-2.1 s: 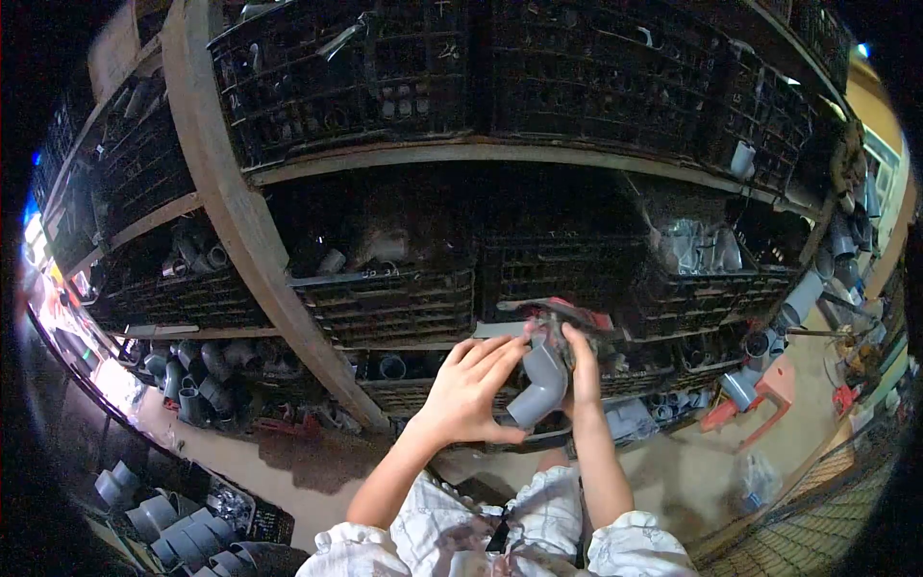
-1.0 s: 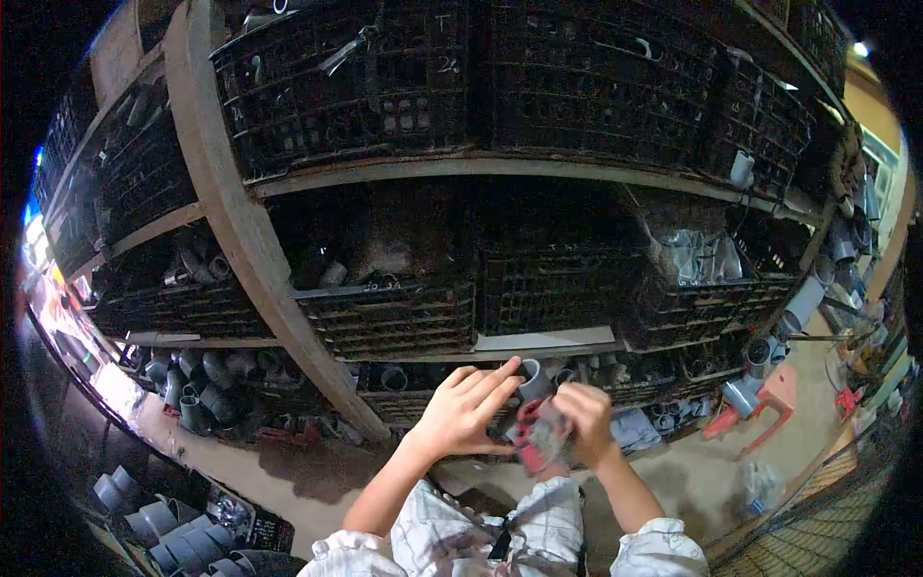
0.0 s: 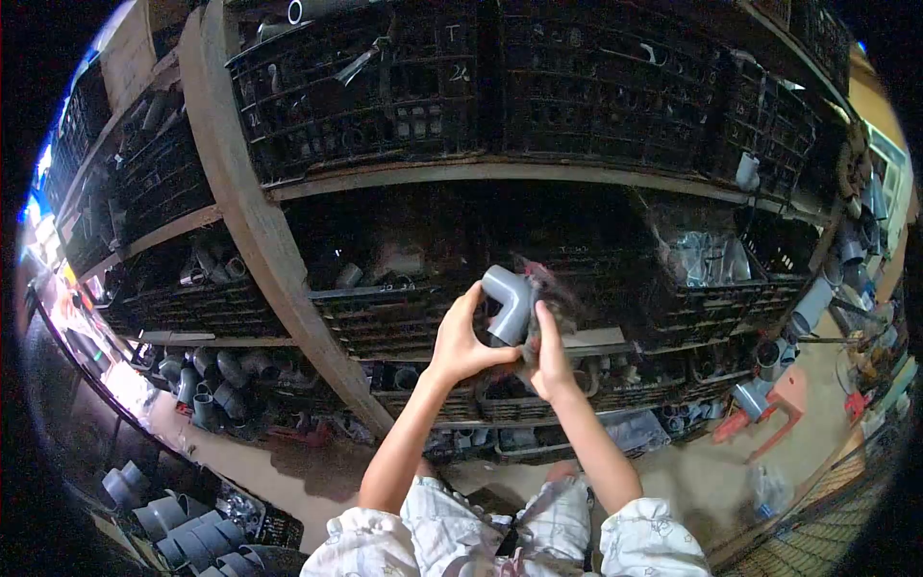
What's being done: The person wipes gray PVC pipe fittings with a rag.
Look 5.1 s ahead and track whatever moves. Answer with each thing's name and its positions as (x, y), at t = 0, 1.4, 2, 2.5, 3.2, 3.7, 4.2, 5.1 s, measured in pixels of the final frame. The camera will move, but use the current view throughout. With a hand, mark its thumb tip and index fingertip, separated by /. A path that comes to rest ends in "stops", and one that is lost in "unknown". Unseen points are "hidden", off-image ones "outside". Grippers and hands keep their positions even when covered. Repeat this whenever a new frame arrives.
gray PVC elbow fitting: (511, 303) (518, 317) (508, 326) (500, 332) (498, 340) (486, 313) (487, 332) (501, 340)
red and gray patterned rag: (545, 300) (559, 292) (504, 287) (518, 291) (535, 307) (539, 328) (535, 341) (524, 309)
left hand: (518, 358)/(489, 288) (509, 357)/(483, 286) (470, 295)/(485, 302) (496, 318)/(496, 326) (516, 330)/(514, 337) (496, 316)/(483, 309) (498, 344)/(478, 326) (512, 357)/(504, 334)
right hand: (546, 302)/(520, 303) (541, 295)/(522, 289) (498, 311)/(513, 276) (516, 297)/(505, 294) (527, 309)/(522, 296) (513, 349)/(517, 318) (516, 337)/(507, 322) (548, 314)/(524, 295)

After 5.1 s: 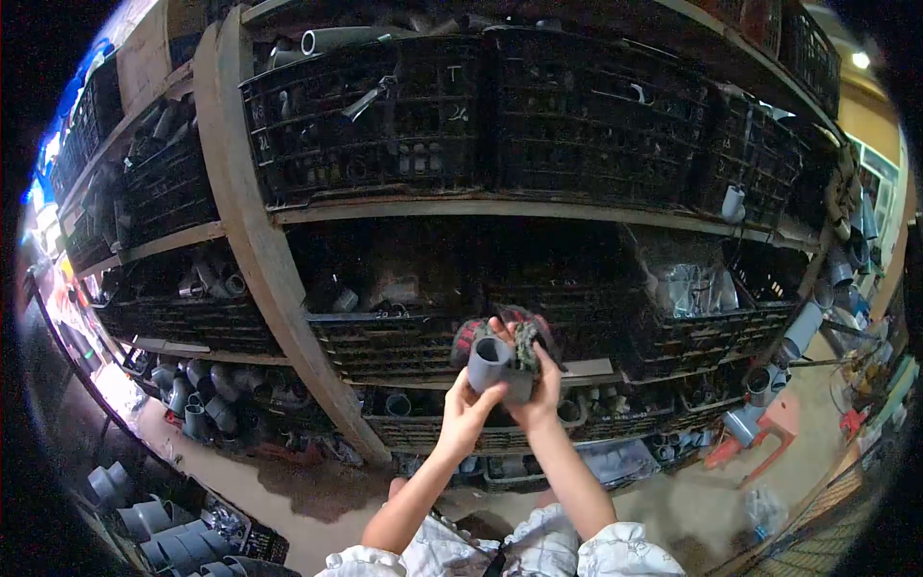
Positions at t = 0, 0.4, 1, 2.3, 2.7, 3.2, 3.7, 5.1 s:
gray PVC elbow fitting: (490, 368) (504, 387) (501, 413) hidden hidden hidden hidden hidden
red and gray patterned rag: (513, 339) (534, 349) (476, 360) (564, 502) (535, 500) (539, 510) (519, 503) (531, 362)
gray PVC elbow fitting: hidden hidden hidden hidden hidden hidden (400, 259) (499, 379)
left hand: (500, 385)/(494, 363) (511, 401)/(501, 379) (505, 439)/(480, 421) (449, 293)/(432, 272) (415, 301)/(429, 270) (425, 304)/(403, 280) (371, 241)/(373, 246) (514, 409)/(495, 375)
right hand: (536, 345)/(513, 326) (554, 354)/(532, 333) (482, 375)/(462, 375) (560, 502)/(559, 491) (535, 505)/(534, 499) (548, 508)/(547, 500) (540, 493)/(535, 487) (544, 383)/(520, 368)

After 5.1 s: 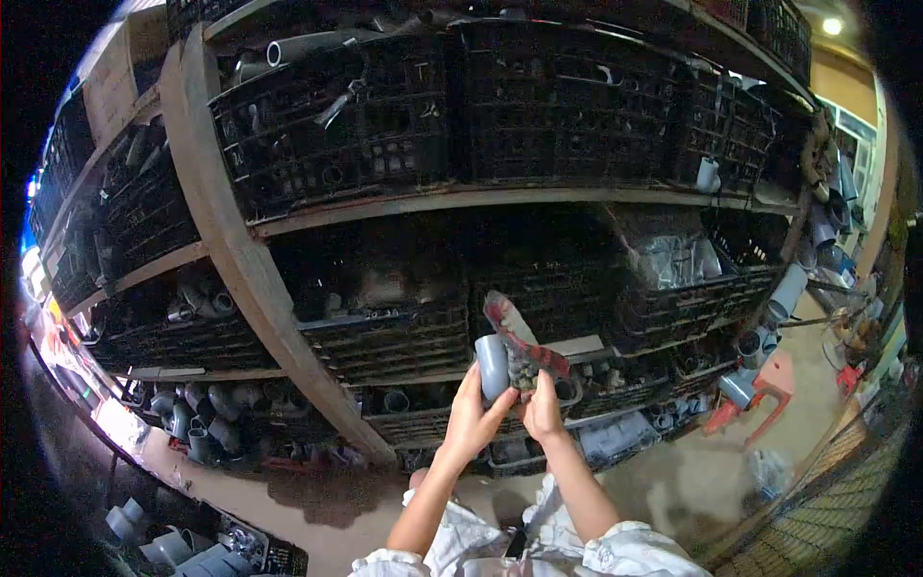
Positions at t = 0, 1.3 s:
red and gray patterned rag: (522, 346) (518, 380)
left hand: (511, 394)/(488, 362) (490, 366)/(490, 384)
right hand: (537, 366)/(513, 353) (517, 389)/(520, 365)

